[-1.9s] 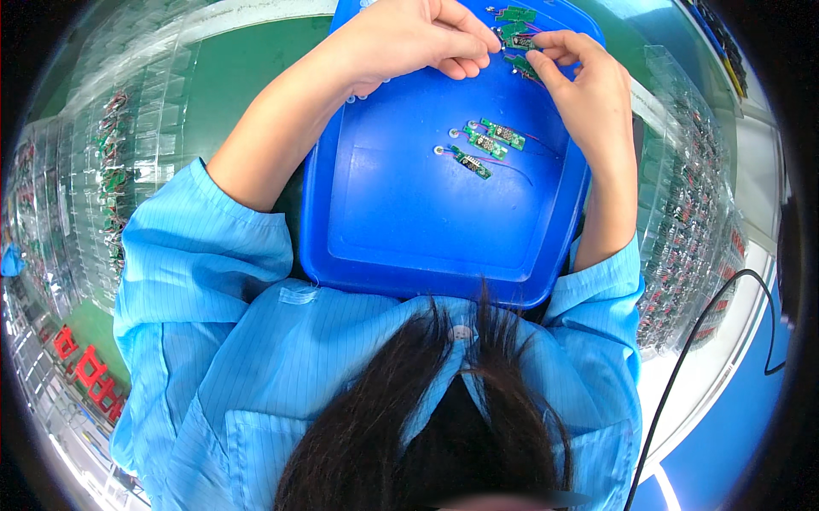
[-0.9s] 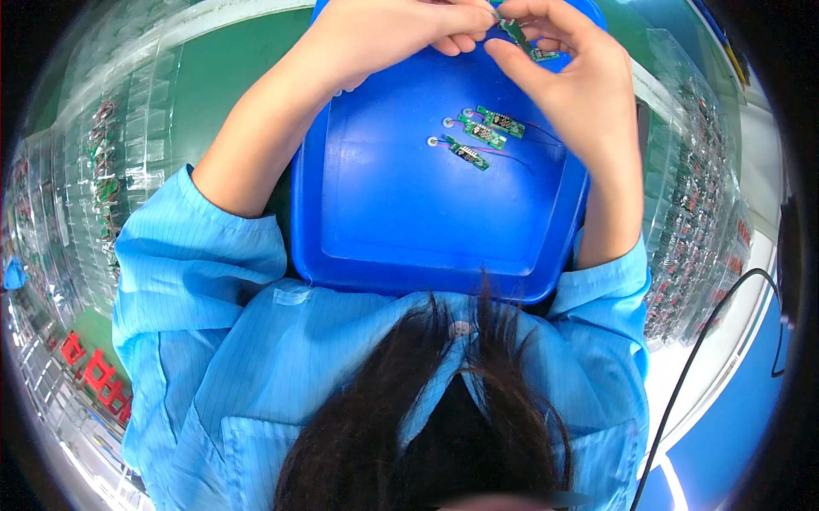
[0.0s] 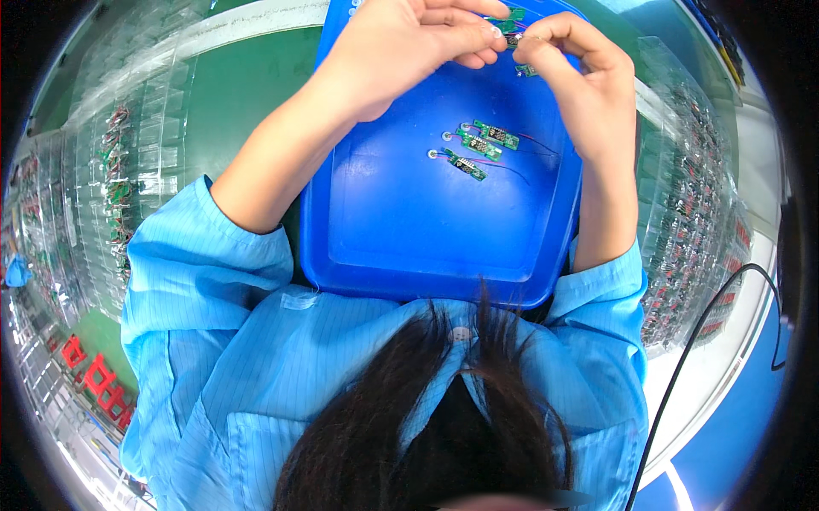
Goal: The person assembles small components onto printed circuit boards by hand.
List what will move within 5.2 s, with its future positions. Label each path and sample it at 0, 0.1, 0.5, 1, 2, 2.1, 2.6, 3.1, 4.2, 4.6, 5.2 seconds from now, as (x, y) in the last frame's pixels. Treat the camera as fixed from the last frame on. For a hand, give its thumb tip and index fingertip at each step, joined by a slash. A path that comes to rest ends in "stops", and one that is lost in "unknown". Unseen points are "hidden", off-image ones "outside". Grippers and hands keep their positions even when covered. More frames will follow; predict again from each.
green circuit board with wires: (514, 40) (514, 36) (514, 29) (540, 61) hidden hidden hidden (476, 118) stops
green circuit board with wires: (527, 70) (527, 70) hidden hidden hidden hidden (537, 64) (509, 42) (525, 79) (547, 67) (555, 64)
small translucent ring cap: (495, 32) (495, 27) (506, 31) (510, 34) hidden hidden hidden (443, 114) stops
left hand: (480, 36)/(496, 30) (476, 31)/(492, 22) (481, 33)/(494, 29) (492, 37)/(499, 31) (482, 101)/(487, 98) (475, 116)/(478, 105) (490, 144)/(508, 124) outside (489, 45)/(486, 50) (492, 65)/(499, 52) (486, 37)/(498, 33)
right hand: (519, 50)/(523, 44) (519, 51)/(522, 46) (519, 45)/(525, 48) (523, 48)/(533, 48) (501, 114)/(506, 105) (493, 118)/(501, 106) (538, 71)/(528, 50) (517, 51)/(512, 36) (513, 51)/(505, 44) (519, 52)/(522, 48) (517, 48)/(521, 47)

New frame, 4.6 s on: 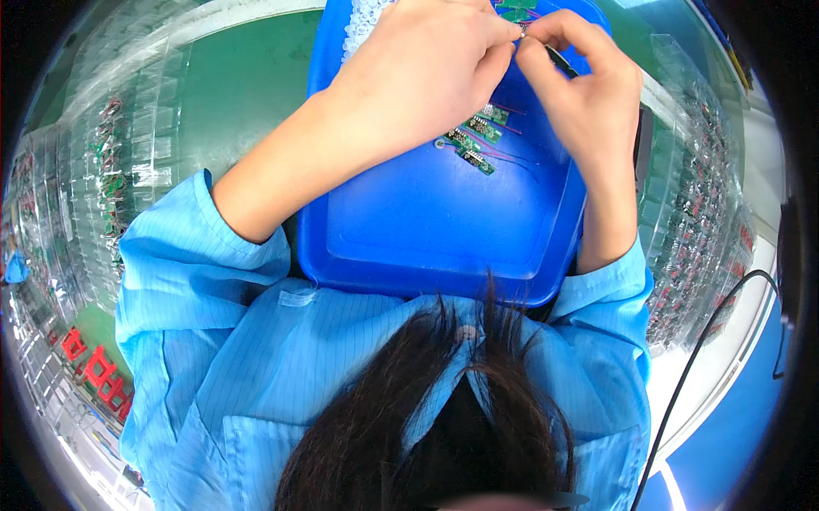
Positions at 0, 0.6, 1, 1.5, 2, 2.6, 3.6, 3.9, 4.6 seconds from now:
green circuit board with wires: (559, 60) (570, 58) (568, 62) (528, 28) (520, 44) (504, 103) stops
small translucent ring cap: (522, 34) (521, 25) (524, 28) (520, 27) (513, 44) (470, 92) stops
left hand: (503, 56)/(510, 42) (497, 27)/(510, 23) (508, 33)/(515, 28) (508, 38)/(515, 33) (500, 45)/(503, 52) outside (468, 12)/(479, 16) (469, 15)/(470, 12) (490, 31)/(490, 35)
right hand: (530, 43)/(534, 39) (530, 40)/(534, 38) (540, 43)/(539, 36) (527, 40)/(532, 28) (510, 57)/(514, 46) (515, 43)/(515, 34) (520, 27)/(515, 9) (528, 29)/(528, 18) (507, 29)/(506, 29)

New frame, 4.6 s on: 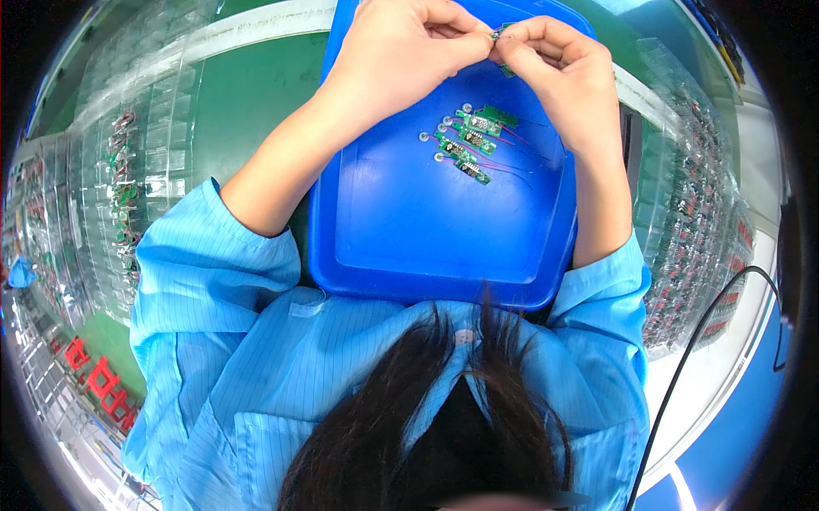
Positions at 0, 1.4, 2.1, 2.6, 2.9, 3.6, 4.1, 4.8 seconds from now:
green circuit board with wires: (504, 34) (537, 58) (503, 66) (491, 151) stops
green circuit board with wires: (500, 21) (500, 21) (500, 21) (500, 21) (505, 31) (516, 36) (529, 76) (512, 28)
small translucent ring cap: (494, 36) (504, 33) (498, 69) hidden hidden hidden hidden hidden
left hand: (482, 48)/(482, 51) (488, 45)/(491, 33) (488, 77)/(488, 77) outside outside (484, 33)/(485, 45) (491, 41)/(486, 43) (485, 33)/(500, 25)
right hand: (498, 44)/(498, 44) (517, 51)/(523, 41) (501, 73)/(508, 65) (498, 84)/(500, 70) (512, 37)/(508, 24) (521, 37)/(518, 23) (504, 53)/(505, 51) (513, 42)/(520, 46)

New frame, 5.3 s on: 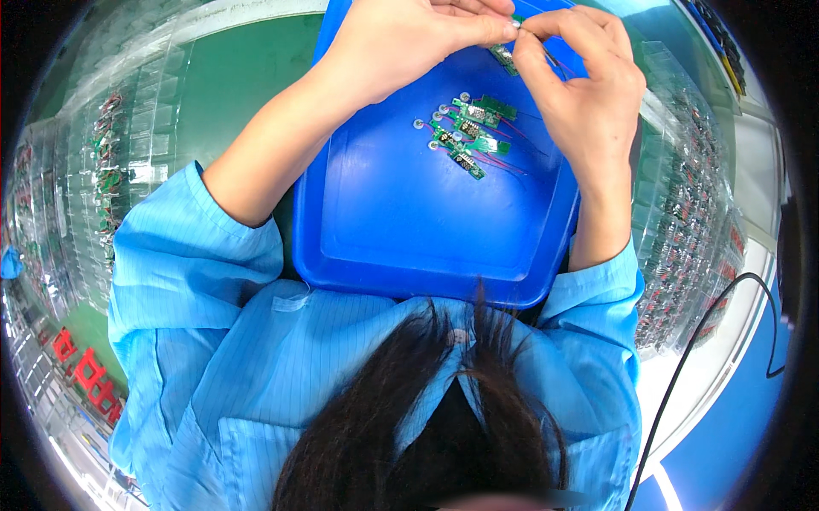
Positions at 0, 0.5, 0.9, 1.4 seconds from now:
green circuit board with wires: (550, 57) (520, 26) (512, 57) (499, 110)
small translucent ring cap: (516, 24) (510, 27) (504, 58) hidden
left hand: (506, 38)/(517, 24) (496, 37)/(502, 31) (494, 65)/(496, 63) outside
right hand: (526, 34)/(533, 29) (518, 36)/(523, 26) (511, 58)/(517, 50) (496, 92)/(499, 80)

